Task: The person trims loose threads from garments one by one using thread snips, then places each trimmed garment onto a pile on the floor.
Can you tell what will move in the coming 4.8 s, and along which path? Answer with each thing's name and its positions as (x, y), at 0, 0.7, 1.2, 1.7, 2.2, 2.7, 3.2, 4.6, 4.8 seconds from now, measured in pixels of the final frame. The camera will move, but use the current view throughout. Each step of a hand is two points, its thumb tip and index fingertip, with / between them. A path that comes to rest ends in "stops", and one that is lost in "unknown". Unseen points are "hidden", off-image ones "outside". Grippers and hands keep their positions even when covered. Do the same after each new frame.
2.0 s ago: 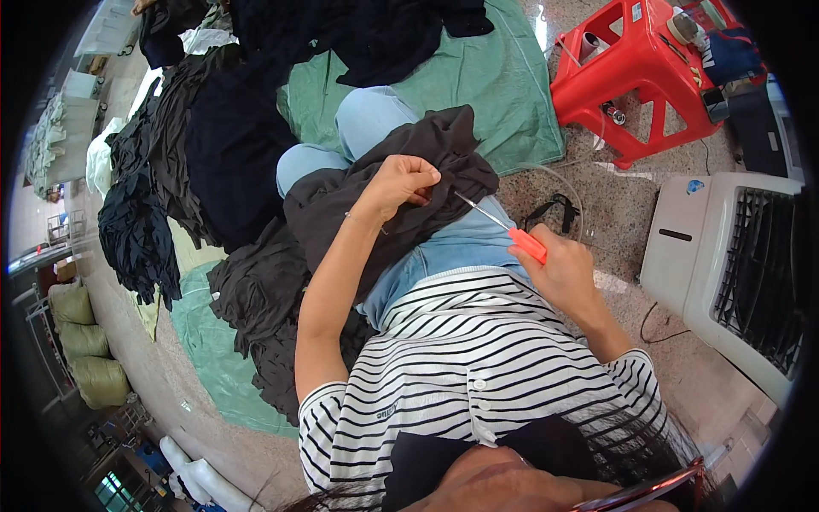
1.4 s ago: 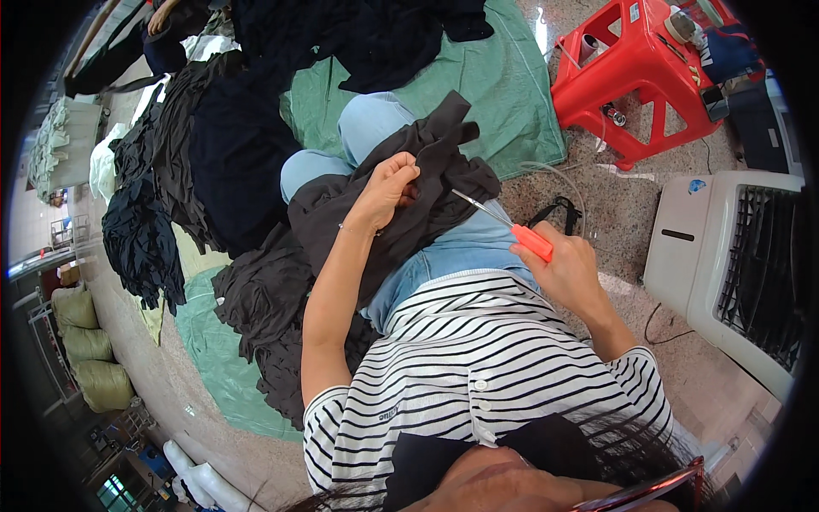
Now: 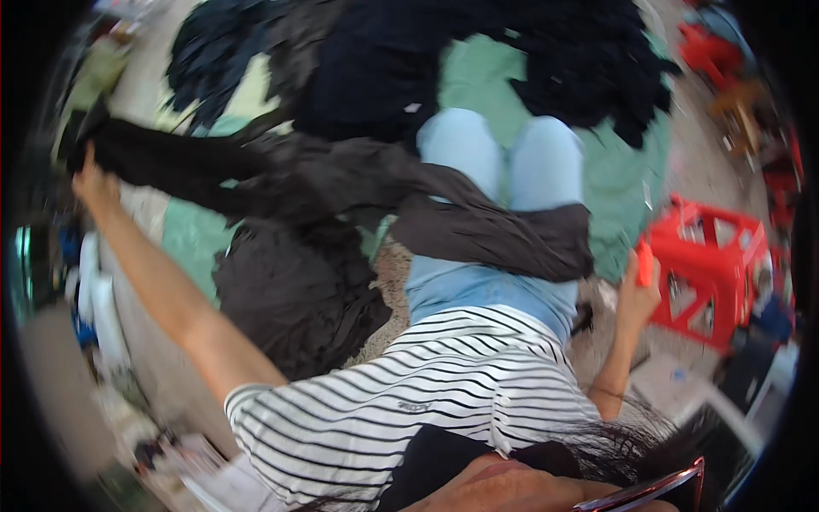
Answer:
orange-handled thread snips: (645, 256) (604, 243) (672, 186) (627, 220) (596, 245) (584, 237) (603, 212) (580, 283) (576, 281)
dark grey buttoned shirt: (230, 169) (286, 164) stops
dark grey buttoned shirt: (493, 234) (515, 236) (529, 193) (503, 186) (503, 204) (501, 207) (500, 205) (491, 209) (494, 207)
left hand: (90, 141)/(88, 139) (467, 236)/(476, 224) (399, 160)/(423, 134) (406, 270)/(417, 253) (546, 181)/(552, 172) (536, 179)/(539, 173) (549, 154)/(551, 146) (545, 206)/(544, 195) (547, 202)/(541, 194)
right hand: (634, 254)/(643, 252) (578, 261)/(609, 236) (651, 199)/(670, 180) (620, 240)/(636, 217) (588, 262)/(605, 241) (580, 251)/(599, 257) (599, 226)/(615, 235) (576, 296)/(589, 299) (571, 293)/(586, 300)

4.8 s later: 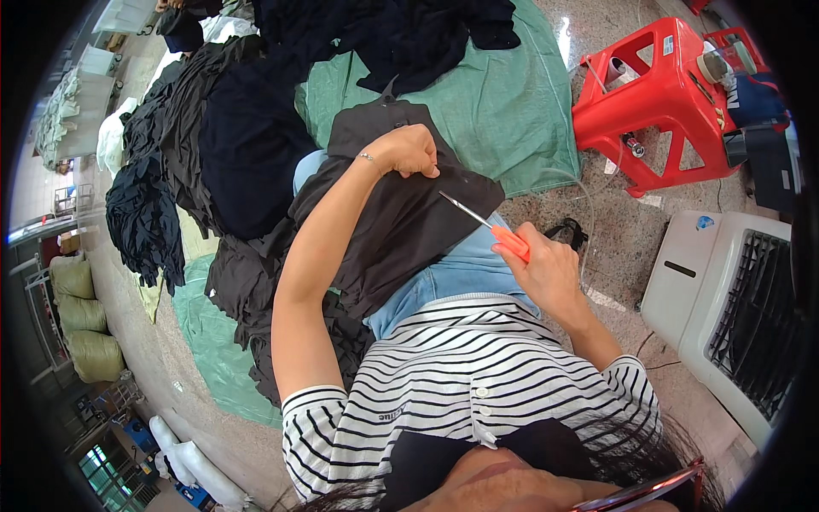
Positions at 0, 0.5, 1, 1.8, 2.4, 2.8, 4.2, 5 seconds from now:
orange-handled thread snips: (496, 233) (526, 233) (531, 236) (568, 194) (575, 157) (562, 119) hidden (552, 116)
dark grey buttoned shirt: (397, 211) (402, 213) (406, 207) (395, 209) (330, 267) (226, 269) (256, 286) (256, 286)
left hand: (434, 175)/(426, 171) (448, 185)/(442, 180) (456, 174)/(458, 174) (458, 145)/(455, 143) (310, 237)/(300, 208) (91, 375)/(88, 368) (362, 385)/(342, 370) (330, 360)/(315, 331)
right hand: (497, 248)/(521, 243) (524, 248)/(546, 243) (528, 250)/(551, 253) (558, 205)/(572, 208) (566, 171)/(576, 165) (541, 135)/(554, 129) (552, 145)/(571, 125) (549, 141)/(573, 122)

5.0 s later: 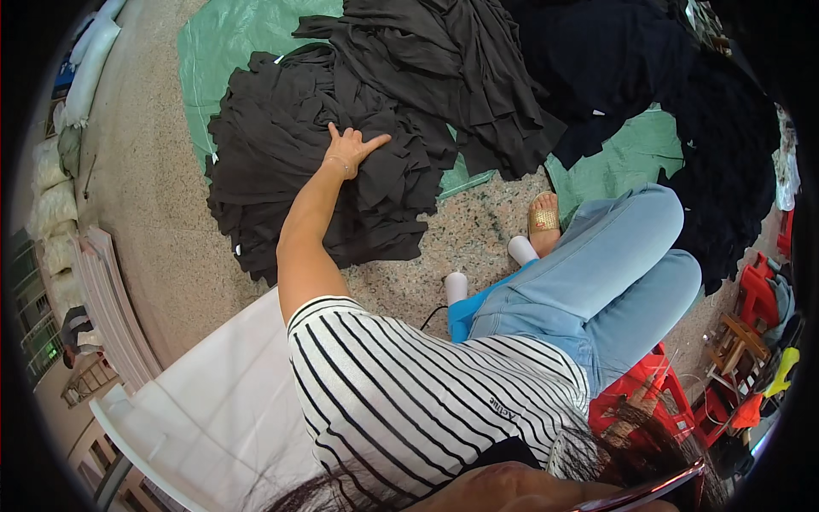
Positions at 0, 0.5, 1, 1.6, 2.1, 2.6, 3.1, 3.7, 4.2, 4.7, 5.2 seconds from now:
orange-handled thread snips: (660, 374) (660, 371) (650, 374) (634, 399) (641, 363) (653, 358) (670, 355) (697, 468) (685, 484) (712, 407) (650, 363)
bundle of dark grey shirts: (326, 134) (267, 154) (169, 146) (662, 324) (651, 300) (654, 307) (597, 348) stops
dark grey buttoned shirt: hidden hidden hidden hidden hidden (617, 348) (606, 347) (702, 400) (675, 424) (738, 358) (664, 308)
left hand: (347, 167)/(383, 135) (216, 171)/(178, 162) (96, 207)/(82, 196) (622, 362)/(667, 354) (608, 315)/(628, 294) (589, 314)/(612, 309) (576, 347)/(582, 347) (641, 316)/(712, 304) (613, 283)/(642, 271) (755, 306)/(779, 309) (669, 277)/(669, 269)
right hand: (649, 378)/(653, 383) (654, 368)/(658, 375) (648, 365)/(648, 369) (634, 394)/(628, 396) (637, 362)/(637, 361) (634, 369)/(658, 359) (657, 349)/(668, 351) (698, 455)/(706, 459) (692, 467)/(700, 474) (714, 391)/(726, 394) (637, 365)/(657, 361)

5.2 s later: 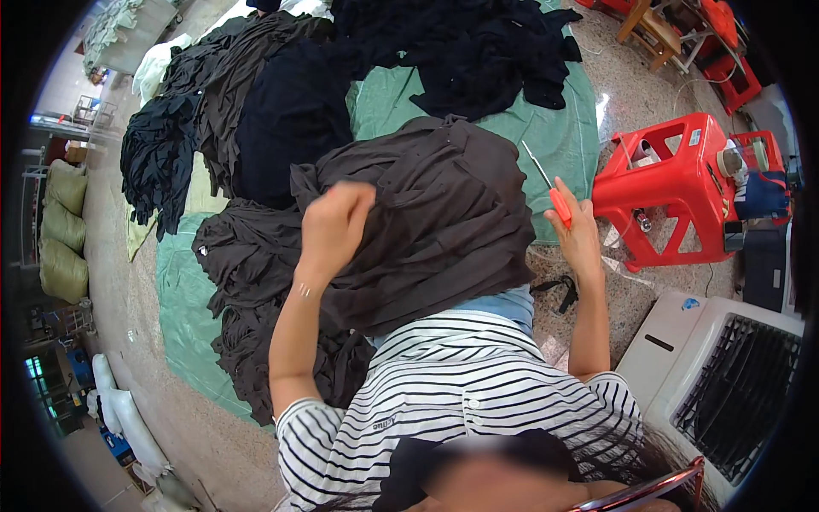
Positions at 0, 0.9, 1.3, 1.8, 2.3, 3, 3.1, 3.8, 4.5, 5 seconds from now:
orange-handled thread snips: (555, 195) (511, 254) (500, 261) (485, 275) (479, 277) (541, 233) (540, 232) (519, 238) (514, 238) (533, 234)
dark grey buttoned shirt: (422, 198) (412, 204) (414, 204) (408, 206) (406, 206) (420, 200) (422, 198) (428, 198) stops
left hand: (369, 200)/(367, 197) (433, 240)/(438, 228) (424, 232)/(427, 227) (413, 236)/(418, 223) (416, 235)/(420, 223) (451, 212)/(451, 208) (450, 207)/(449, 202) (460, 185)/(462, 175) (450, 182)/(451, 174) (456, 203)/(452, 194)
right hand: (546, 215)/(559, 182) (505, 270)/(520, 247) (498, 278)/(513, 258) (487, 293)/(503, 275) (478, 294)/(504, 283) (534, 242)/(549, 238) (533, 243)/(548, 239) (513, 254)/(531, 249) (510, 254)/(534, 256) (523, 246)/(540, 243)

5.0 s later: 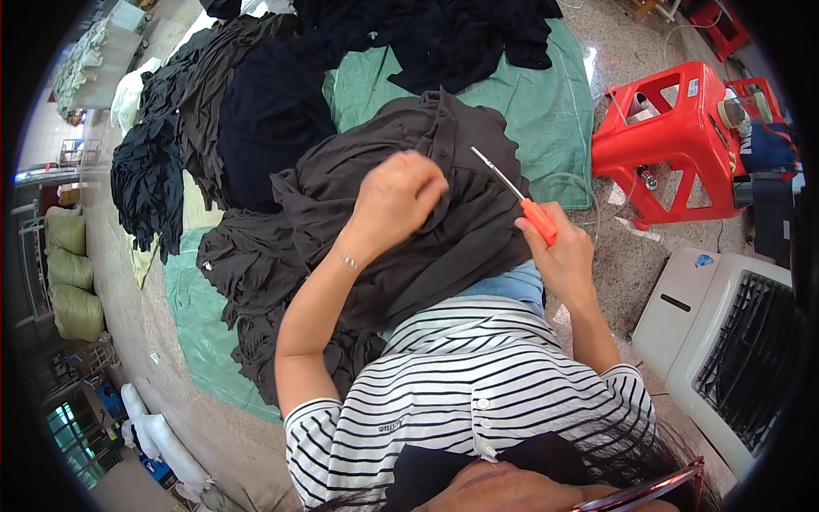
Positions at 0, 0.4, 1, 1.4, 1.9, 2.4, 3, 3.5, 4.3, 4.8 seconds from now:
orange-handled thread snips: (529, 207) (524, 222) (498, 254) (484, 243) (515, 227) (503, 233) (547, 195) (600, 175) (543, 150) (552, 179)
dark grey buttoned shirt: (409, 186) (405, 193) (393, 209) (389, 207) (408, 194) (407, 191) (411, 187) (223, 201) (115, 309) (254, 262)
left hand: (441, 186)/(435, 178) (429, 226)/(422, 211) (419, 167)/(388, 162) (424, 161)/(396, 163) (424, 175)/(429, 174) (413, 170)/(424, 165) (434, 147)/(382, 96) (150, 286)/(155, 221) (86, 292)/(72, 297) (343, 213)/(334, 202)
right hand: (518, 222)/(537, 216) (518, 238)/(533, 226) (490, 273)/(512, 261) (478, 262)/(506, 251) (507, 243)/(531, 238) (497, 252)/(527, 249) (535, 208)/(553, 205) (589, 183)/(598, 179) (529, 165)/(539, 148) (539, 192)/(552, 174)

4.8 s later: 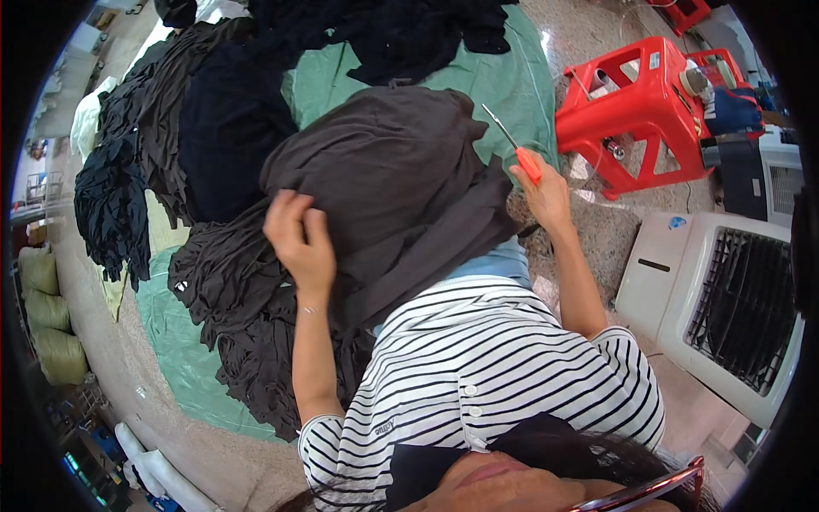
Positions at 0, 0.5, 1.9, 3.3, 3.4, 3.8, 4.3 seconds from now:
orange-handled thread snips: (522, 155) (494, 130) outside (483, 205) (482, 204) (493, 176) (484, 169)
dark grey buttoned shirt: (435, 250) (441, 236) (263, 100) (374, 166) stops
left hand: (317, 210)/(306, 199) (394, 298)/(394, 276) (117, 316)/(87, 301) (398, 181)/(397, 172) (394, 181)/(392, 173) (396, 145)/(396, 129) (394, 141)/(389, 135)
right hand: (511, 169)/(522, 150) (474, 155)/(485, 133) outside (486, 223)/(514, 213) (486, 223)/(513, 214) (493, 192)/(514, 185) (486, 186)/(510, 180)

